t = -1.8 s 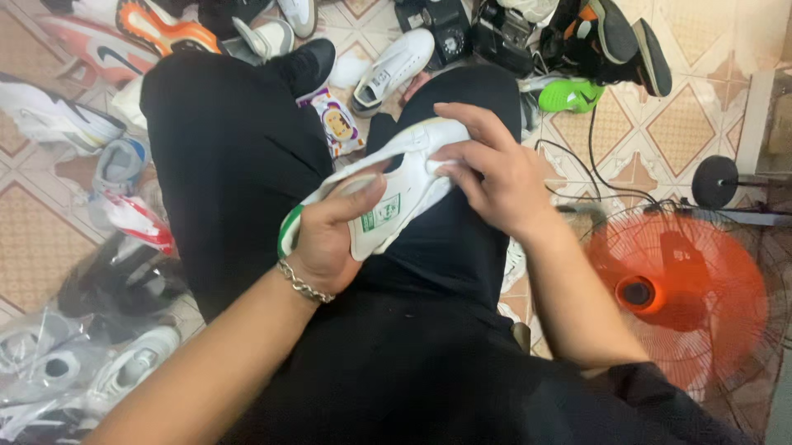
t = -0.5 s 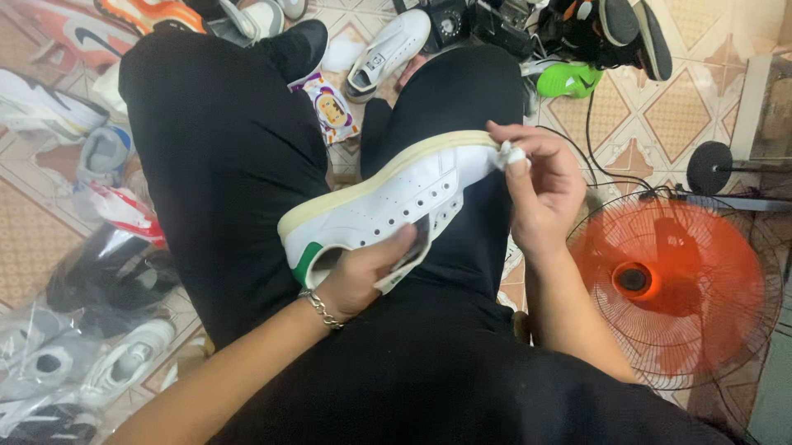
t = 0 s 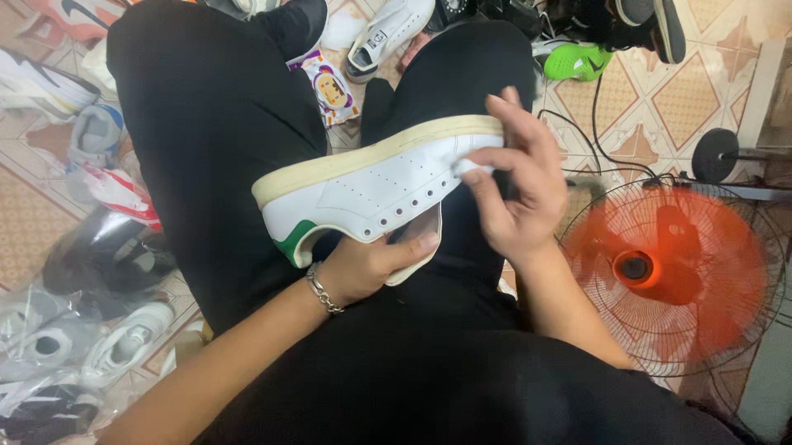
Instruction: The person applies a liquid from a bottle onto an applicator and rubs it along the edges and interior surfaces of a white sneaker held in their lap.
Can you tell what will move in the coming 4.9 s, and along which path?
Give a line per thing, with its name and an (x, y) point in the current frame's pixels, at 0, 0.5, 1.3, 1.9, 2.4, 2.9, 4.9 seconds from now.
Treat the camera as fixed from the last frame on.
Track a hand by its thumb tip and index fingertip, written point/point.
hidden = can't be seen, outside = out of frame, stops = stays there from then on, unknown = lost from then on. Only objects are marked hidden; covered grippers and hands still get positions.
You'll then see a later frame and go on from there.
white sneaker with green heel tab: (371, 192) (370, 190) (367, 187) (368, 188) (367, 195) (395, 238) hidden
small white cotton wad: (468, 167) (467, 169) (461, 177) (465, 169) (463, 171) (541, 102) hidden
left hand: (434, 240)/(436, 176) (395, 188)/(411, 161) (395, 186)/(419, 166) (388, 187)/(415, 173) (397, 192)/(425, 175) (415, 222)/(452, 246) unknown
right hand: (463, 165)/(466, 159) (461, 169)/(464, 162) (452, 174)/(458, 171) (462, 166)/(467, 163) (454, 168)/(459, 163) (538, 104)/(551, 103) unknown

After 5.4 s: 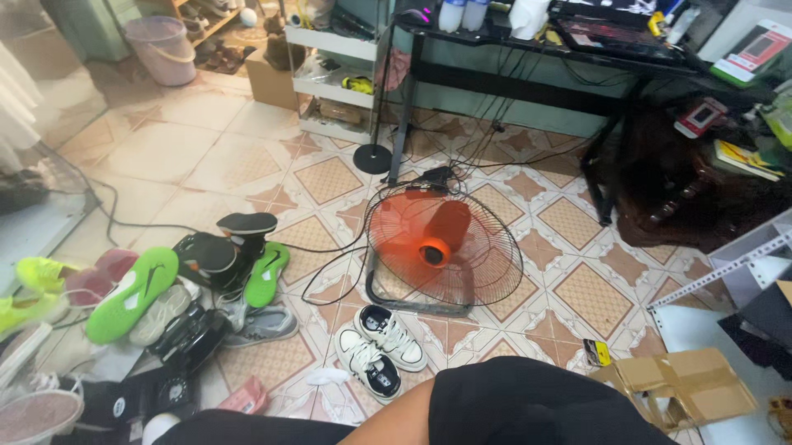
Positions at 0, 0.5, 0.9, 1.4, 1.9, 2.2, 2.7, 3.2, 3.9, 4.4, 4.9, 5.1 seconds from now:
small white cotton wad: hidden outside outside outside (180, 433) (249, 373) (245, 387) outside outside outside outside outside

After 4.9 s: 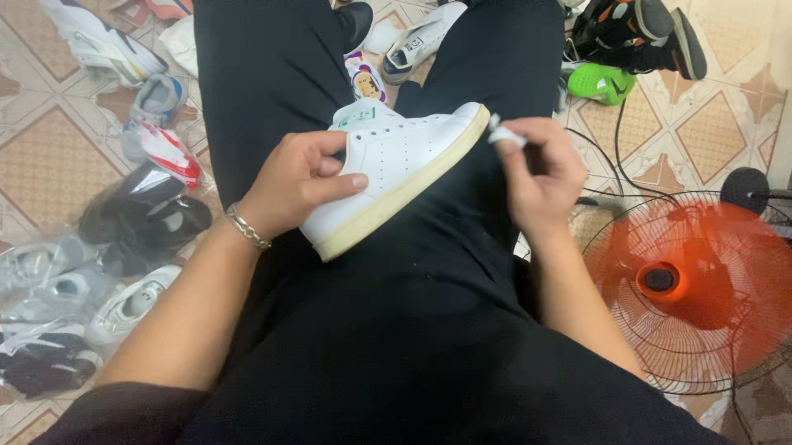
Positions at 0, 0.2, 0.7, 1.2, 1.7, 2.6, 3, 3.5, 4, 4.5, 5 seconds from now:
white sneaker with green heel tab: (394, 171) (398, 174) (388, 157) (384, 152) (389, 150) (398, 160) (392, 158) (397, 160) (411, 163) stops
small white cotton wad: (504, 135) (485, 150) (447, 161) (460, 143) (462, 151) (466, 146) (435, 167) (453, 160) (472, 158) (464, 176) (448, 187)
left hand: (371, 192)/(372, 154) (373, 183)/(361, 160) (367, 171)/(318, 176) (363, 165)/(329, 175) (367, 169)/(336, 176) (385, 201)/(364, 185) (380, 201)/(356, 191) (372, 172)/(336, 204) (392, 173)/(355, 214) (395, 175)/(358, 221) (402, 177)/(355, 223)
right hand: (501, 136)/(507, 130) (479, 143)/(481, 137) (450, 152)/(448, 153) (453, 143)/(451, 144) (454, 144)/(453, 146) (463, 145)/(460, 148) (441, 159)/(439, 162) (444, 157)/(446, 156) (459, 158)/(462, 160) (446, 174)/(447, 177) (445, 179)/(443, 183)

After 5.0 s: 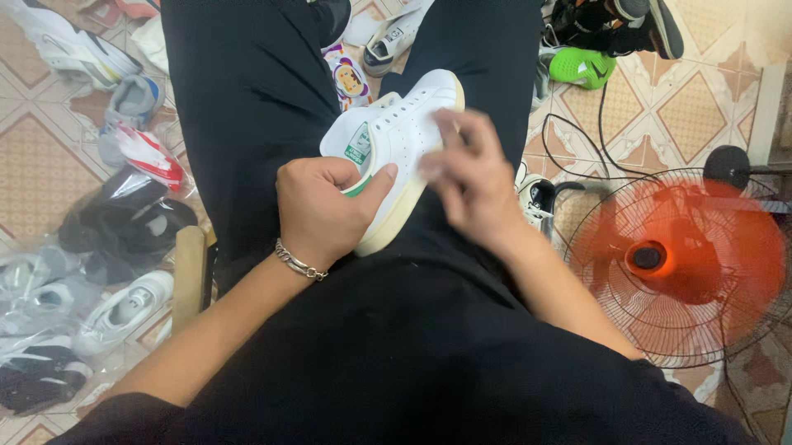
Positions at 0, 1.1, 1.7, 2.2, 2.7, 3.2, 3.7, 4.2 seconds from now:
white sneaker with green heel tab: (394, 148) (393, 149) (391, 148) (394, 148) (392, 141) (389, 140) (373, 146) (368, 148)
small white cotton wad: (429, 171) (442, 164) (438, 161) (428, 188) (403, 210) (399, 209) (391, 206) (393, 205)
left hand: (383, 163)/(337, 212) (379, 159)/(344, 203) (374, 160)/(342, 203) (377, 159)/(341, 206) (379, 159)/(339, 211) (376, 161)/(334, 211) (367, 163)/(322, 208) (370, 165)/(319, 207)
right hand: (426, 162)/(424, 167) (428, 159)/(431, 160) (425, 166)/(428, 166) (415, 181)/(418, 183) (397, 197)/(401, 196) (395, 195)/(397, 196) (381, 197)/(384, 196) (385, 198)/(385, 196)

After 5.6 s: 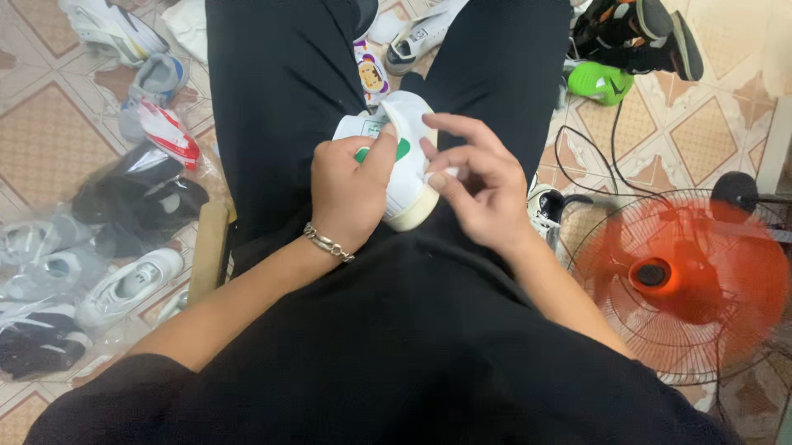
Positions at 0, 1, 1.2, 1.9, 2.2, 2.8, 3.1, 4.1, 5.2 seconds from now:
small white cotton wad: (441, 174) (420, 209) (431, 206) (455, 180) (453, 177) (458, 179) (451, 164) (430, 198) (456, 172)
left hand: (383, 127)/(379, 184) (395, 116)/(389, 174) (392, 116)/(390, 173) (396, 116)/(396, 169) (392, 115)/(394, 168) (388, 123)/(394, 171) (375, 141)/(369, 198) (363, 153)/(371, 196) (396, 202)/(382, 181)
right hand: (423, 181)/(423, 181) (420, 196)/(424, 200) (418, 200)/(421, 203) (441, 174)/(440, 181) (437, 179)/(437, 186) (438, 186)/(439, 186) (443, 160)/(444, 158) (411, 202)/(413, 202) (445, 173)/(442, 173)

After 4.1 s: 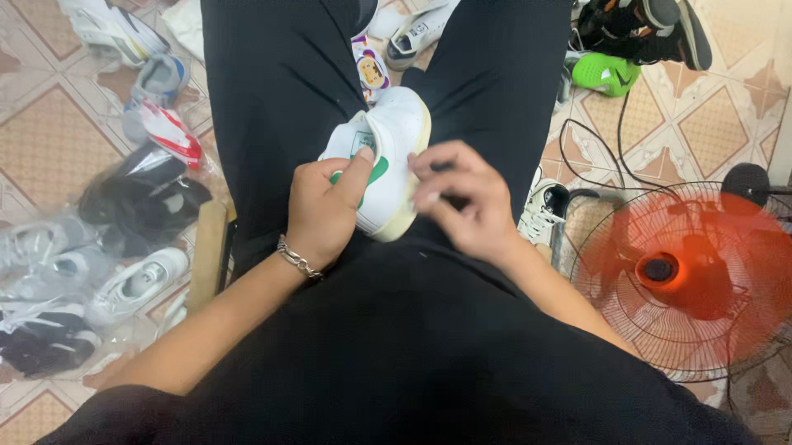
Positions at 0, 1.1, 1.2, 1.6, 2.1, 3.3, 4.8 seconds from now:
white sneaker with green heel tab: (384, 158) (392, 157) (417, 162) (474, 164) (471, 148) (469, 144) (463, 120)
small white cotton wad: (427, 199) (453, 173) (492, 169) (556, 194) (526, 195) (543, 162) (518, 172)
left hand: (360, 156)/(369, 198) (392, 204)/(379, 183) (429, 193)/(408, 179) (508, 178)/(475, 189) (506, 152)/(456, 177) (502, 140)/(446, 165) (486, 107)/(451, 136)
right hand: (408, 203)/(410, 203) (442, 174)/(439, 173) (482, 167)/(473, 170) (537, 186)/(524, 191) (538, 177)/(518, 192) (535, 158)/(519, 172) (528, 151)/(505, 165)

